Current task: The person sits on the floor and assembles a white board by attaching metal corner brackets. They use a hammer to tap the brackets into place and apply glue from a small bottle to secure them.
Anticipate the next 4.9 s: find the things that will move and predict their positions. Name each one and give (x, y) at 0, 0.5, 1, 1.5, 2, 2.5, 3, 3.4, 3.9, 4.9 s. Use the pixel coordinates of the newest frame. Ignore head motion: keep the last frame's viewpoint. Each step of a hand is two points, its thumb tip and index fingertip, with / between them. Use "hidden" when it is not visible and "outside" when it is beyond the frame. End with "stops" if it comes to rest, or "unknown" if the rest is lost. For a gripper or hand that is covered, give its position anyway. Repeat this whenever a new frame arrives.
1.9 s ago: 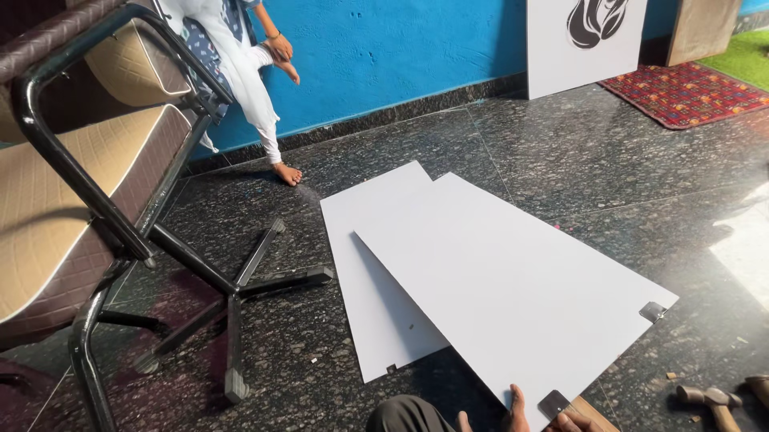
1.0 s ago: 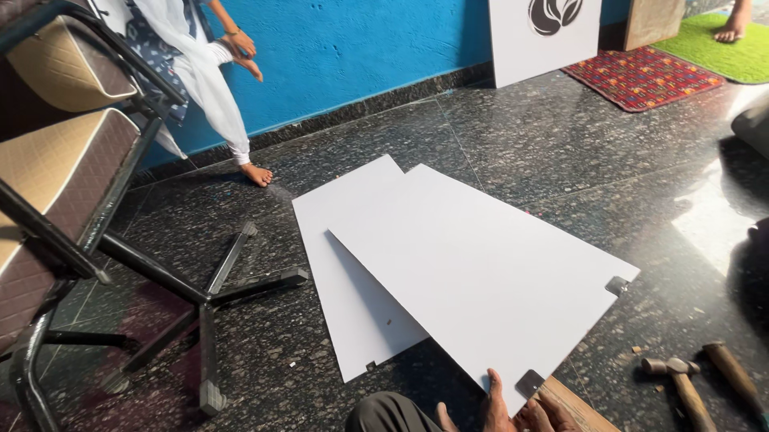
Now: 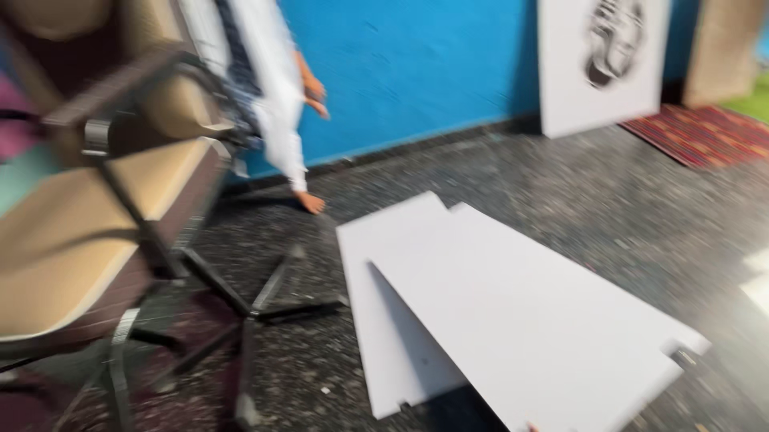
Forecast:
white board with metal bracket: (529, 314) (487, 303) (470, 305) (467, 305) (462, 302) (455, 300) stops
dark metal bracket: outside (532, 422) outside outside outside outside outside outside outside outside
left hand: (462, 381)/(489, 392) (462, 384)/(493, 398) (480, 416)/(514, 426) (477, 421)/(512, 431) (473, 425)/outside (468, 420)/outside (466, 421)/outside (465, 420)/outside (467, 424)/(502, 431) (472, 427)/outside

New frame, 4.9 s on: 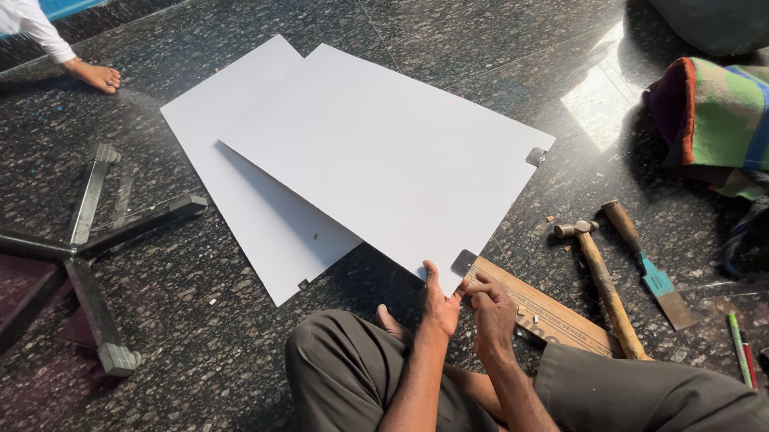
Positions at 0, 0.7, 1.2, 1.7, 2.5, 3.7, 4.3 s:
right hand: (469, 293)/(475, 276) (465, 295)/(468, 279) (468, 263)/(464, 268) (476, 266)/(475, 275) (481, 270)/(478, 269) (476, 269)/(474, 267) (479, 256)/(474, 265)

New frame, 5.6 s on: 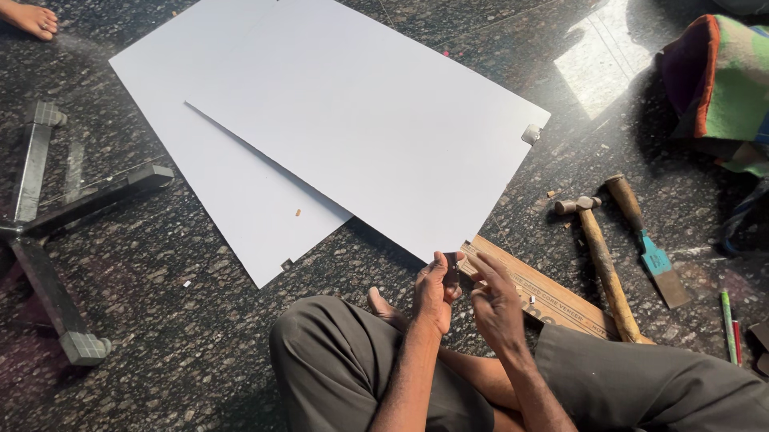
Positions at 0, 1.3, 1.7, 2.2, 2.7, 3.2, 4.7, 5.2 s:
dark metal bracket: (451, 269) (436, 264) (432, 263) (538, 257) (550, 256) stops
dark metal bracket: (763, 336) (763, 336) (763, 336) (763, 336) (647, 292) (535, 249) (486, 250) (488, 243)
left hand: (435, 252)/(458, 259) (422, 250)/(443, 255) (425, 249)/(445, 255) (481, 266)/(483, 259) (463, 262)/(469, 259) (500, 263)/(513, 267) (420, 253)/(428, 262) (433, 247)/(438, 254)
right hand: (480, 293)/(465, 277) (460, 298)/(451, 283) (452, 294)/(446, 283) (515, 262)/(519, 262) (711, 344)/(734, 342) (540, 271)/(540, 254) (487, 256)/(489, 252) (490, 251)/(492, 247)

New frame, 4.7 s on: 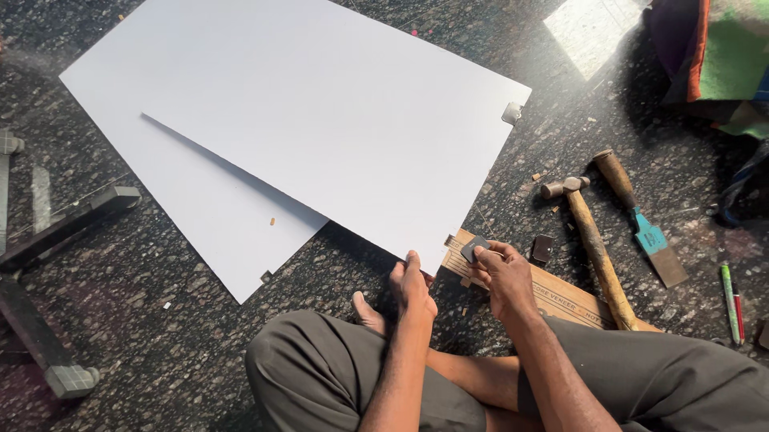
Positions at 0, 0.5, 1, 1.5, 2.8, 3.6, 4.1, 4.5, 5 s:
white board with metal bracket: (346, 122) (343, 121) (348, 126) (352, 127) (349, 124) (333, 112) stops
dark metal bracket: (473, 250) (475, 243) (463, 245) (468, 241) (466, 237) (459, 247) stops
hammer with wooden handle: (596, 246) (596, 246) (596, 246) (596, 246) (596, 246) (609, 244) (555, 239) (558, 247) (555, 247)
left hand: (410, 250)/(419, 258) (422, 244)/(429, 249) (430, 246)/(437, 250) (434, 247)/(439, 251) (431, 244)/(436, 243) (459, 253)/(435, 236) (471, 254)/(459, 235) stops
right hand: (479, 249)/(482, 244) (482, 244)/(484, 238) (471, 241)/(474, 238) (485, 258)/(486, 239) (470, 240)/(480, 229) (582, 232)/(609, 219) (545, 250)/(522, 222) (539, 262)/(518, 234) (539, 258)/(518, 231)

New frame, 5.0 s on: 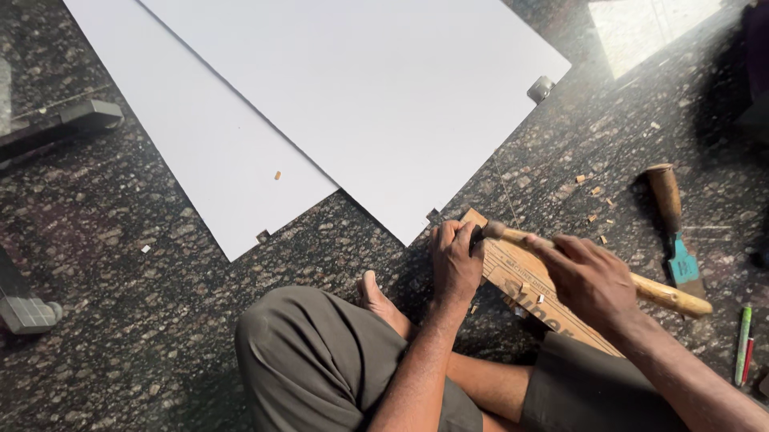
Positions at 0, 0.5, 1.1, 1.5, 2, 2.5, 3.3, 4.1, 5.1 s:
white board with metal bracket: (363, 62) (363, 62) (363, 62) (363, 62) (363, 62) (363, 62) (363, 62) (363, 62) (389, 48)
dark metal bracket: (476, 236) (478, 235) (475, 237) (476, 231) (482, 217) (485, 217) (487, 216) (499, 256) (543, 222)
hammer with wooden handle: (583, 263) (580, 262) (595, 265) (607, 295) (584, 288) (587, 287) (595, 286) (643, 268) (643, 268)
left hand: (481, 244)/(472, 223) (480, 244)/(473, 223) (484, 236)/(468, 230) (486, 235)/(469, 225) (495, 222)/(476, 217) (497, 220)/(477, 218) (498, 220)/(479, 216) (494, 237)/(484, 243) (442, 212)/(441, 209)
right hand: (551, 265)/(536, 233) (552, 265)/(536, 232) (560, 260)/(553, 224) (560, 294)/(548, 263) (544, 282)/(531, 253) (548, 279)/(538, 251) (554, 283)/(541, 251) (550, 241)/(553, 223) (553, 217)/(541, 217)

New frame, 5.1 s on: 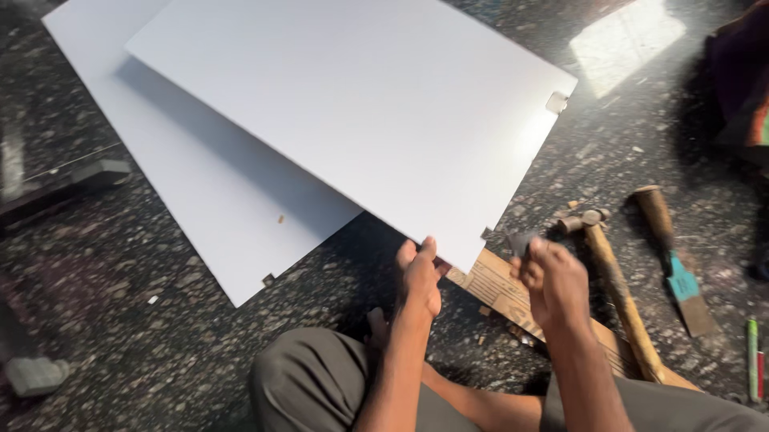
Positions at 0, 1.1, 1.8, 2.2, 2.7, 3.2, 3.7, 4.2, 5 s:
white board with metal bracket: (367, 96) (372, 134) (375, 135) (377, 135) (376, 137) (374, 135) (370, 130) (361, 114) (353, 107)
dark metal bracket: (524, 245) (487, 284) (487, 279) (490, 276) (481, 281) (480, 277) (476, 273) (492, 281) (478, 263)
hammer with wooden handle: (615, 286) (615, 286) (615, 286) (615, 286) (615, 286) (615, 286) (615, 286) (615, 286) (619, 260)
left hand: (428, 241)/(428, 238) (443, 268)/(447, 262) (447, 271)/(451, 268) (450, 273)/(451, 265) (453, 273)/(453, 267) (451, 270)/(455, 266) (448, 266)/(452, 261) (424, 250)/(429, 249) (487, 278)/(464, 253)
right hand: (533, 240)/(523, 240) (496, 287)/(486, 280) (496, 278)/(489, 276) (497, 270)/(490, 268) (487, 281)/(480, 282) (493, 309)/(499, 285) (487, 315)/(488, 298) (494, 282)/(498, 272) (590, 248)/(599, 231)

